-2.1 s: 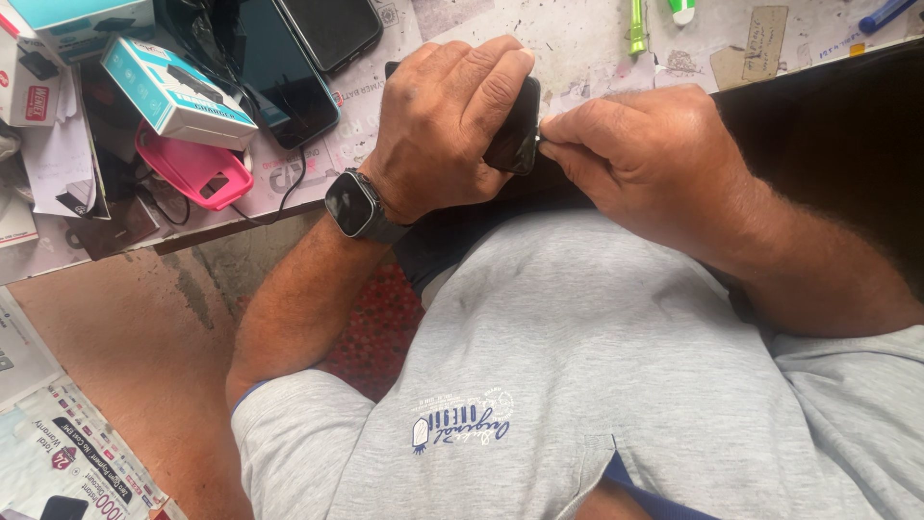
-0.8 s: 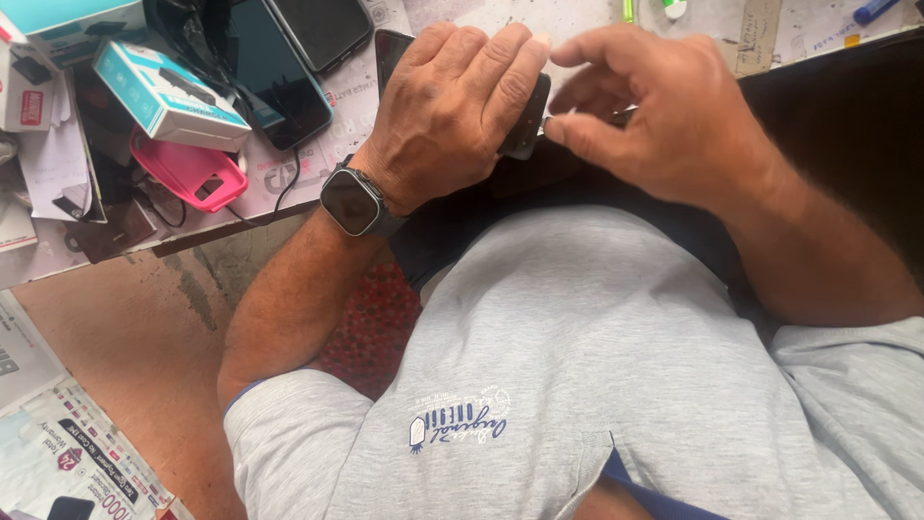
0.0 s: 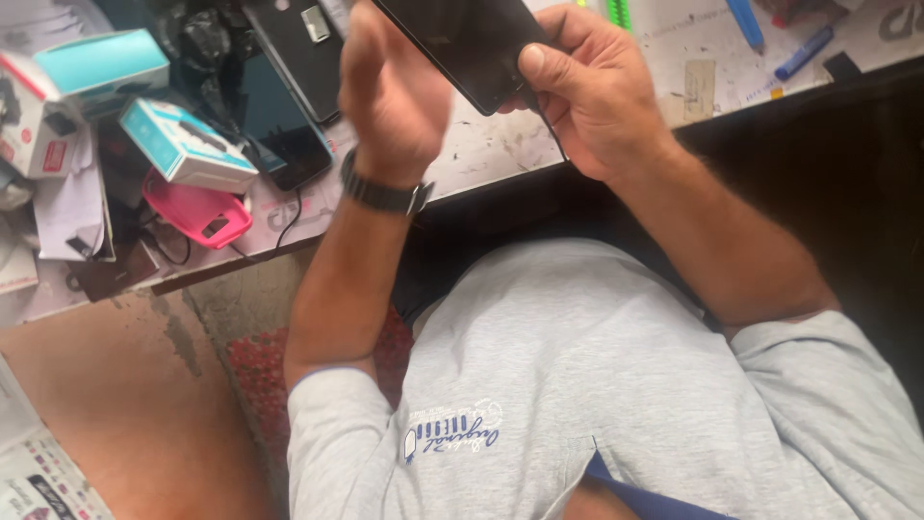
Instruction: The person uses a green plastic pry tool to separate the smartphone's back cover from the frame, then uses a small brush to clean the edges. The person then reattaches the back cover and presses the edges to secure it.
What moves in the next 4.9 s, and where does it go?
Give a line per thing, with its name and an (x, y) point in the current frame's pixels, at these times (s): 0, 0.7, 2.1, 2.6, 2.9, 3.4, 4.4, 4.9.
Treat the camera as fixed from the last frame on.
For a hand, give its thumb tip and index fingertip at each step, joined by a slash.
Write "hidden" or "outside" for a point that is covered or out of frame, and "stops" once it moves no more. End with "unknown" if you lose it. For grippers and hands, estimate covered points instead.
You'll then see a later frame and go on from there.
black smartphone: (465, 36) (437, 13) (450, 24) (453, 24) (452, 24) (455, 25) (447, 32) (452, 32)
black charging cable: (531, 98) (493, 69) (510, 79) (511, 79) (511, 79) (511, 79) (513, 92) (514, 93)
left hand: (366, 37)/outside outside (316, 5)/outside (314, 3)/outside (311, 3)/outside (307, 3)/outside outside outside
right hand: (532, 50)/(518, 48) (477, 80)/(496, 57) (494, 77)/(508, 75) (494, 79)/(510, 74) (495, 79)/(508, 75) (495, 78)/(511, 76) (498, 90)/(511, 90) (501, 90)/(517, 89)

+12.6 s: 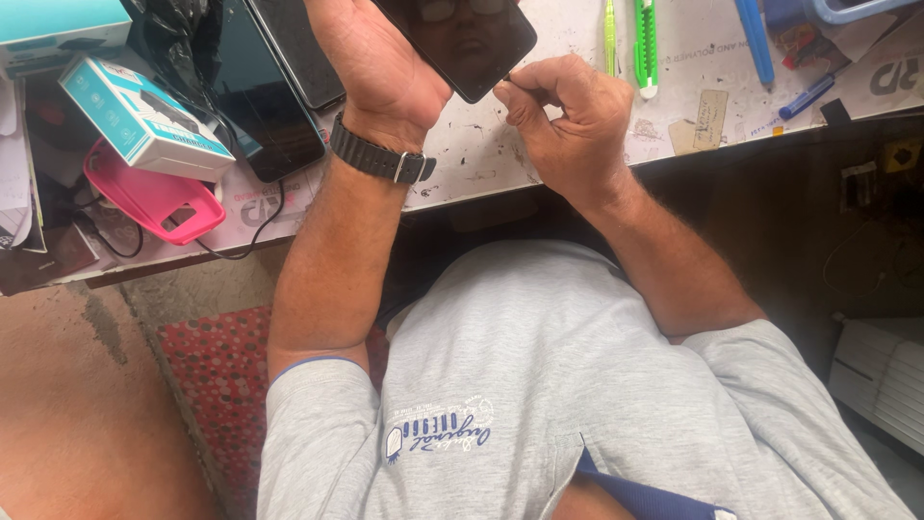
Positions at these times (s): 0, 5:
black smartphone: (459, 29) outside
right hand: (497, 87)/(516, 85) outside

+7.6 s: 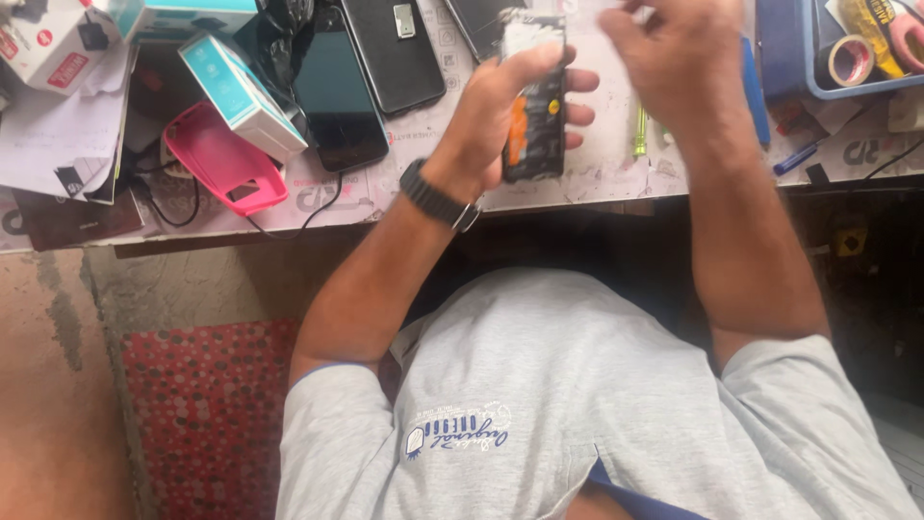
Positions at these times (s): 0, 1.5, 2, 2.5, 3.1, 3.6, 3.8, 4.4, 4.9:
black smartphone: (533, 98) (481, 123) (486, 128) (488, 131) (491, 142) stops
dark phone back cover: (481, 22) (481, 22) (481, 22) (481, 22) (530, 77) (569, 121) (567, 121) (507, 131) (500, 133)
left hand: (545, 50)/(574, 54) (435, 69)/(496, 69) (436, 65)/(505, 73) (437, 76)/(503, 75) (437, 92)/(510, 96) (404, 101)/(496, 83) (399, 113)/(499, 90) (417, 105)/(507, 76) (424, 110)/(510, 75)
right hand: (609, 20)/(616, 11) (533, 53)/(557, 57) unknown

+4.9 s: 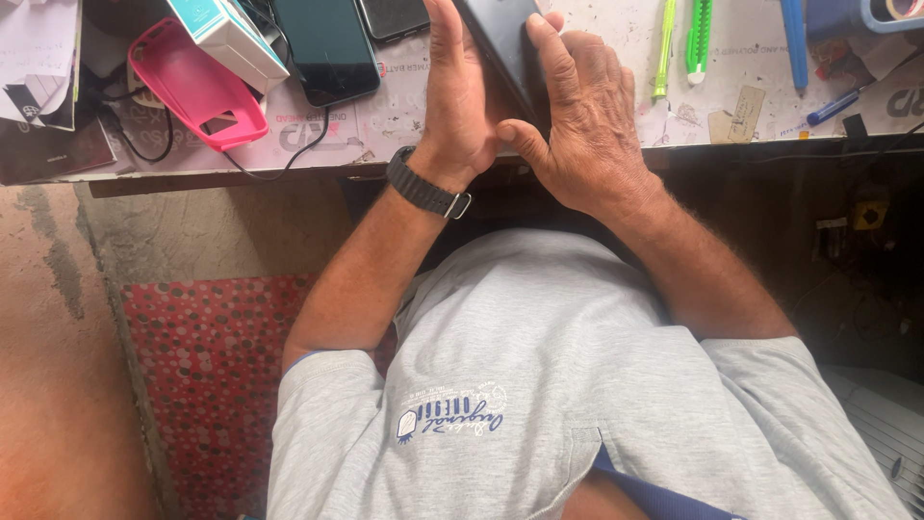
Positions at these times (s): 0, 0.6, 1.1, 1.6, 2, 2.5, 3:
black smartphone: (505, 61) (503, 51) (510, 47) (537, 41) (542, 70) (547, 72) (545, 57)
dark phone back cover: (513, 51) (510, 42) (513, 39) (566, 35) (577, 58) (585, 61) (597, 47)
left hand: (427, 23)/outside (430, 21)/outside (443, 12)/outside (521, 23)/outside (513, 85)/(512, 50) (522, 78)/(518, 53) (512, 27)/(498, 32)
right hand: (504, 144)/(542, 28) (501, 135)/(538, 24) (500, 134)/(528, 27) (562, 83)/(577, 68) (578, 87)/(595, 64) (577, 87)/(595, 66) (586, 68)/(602, 45)

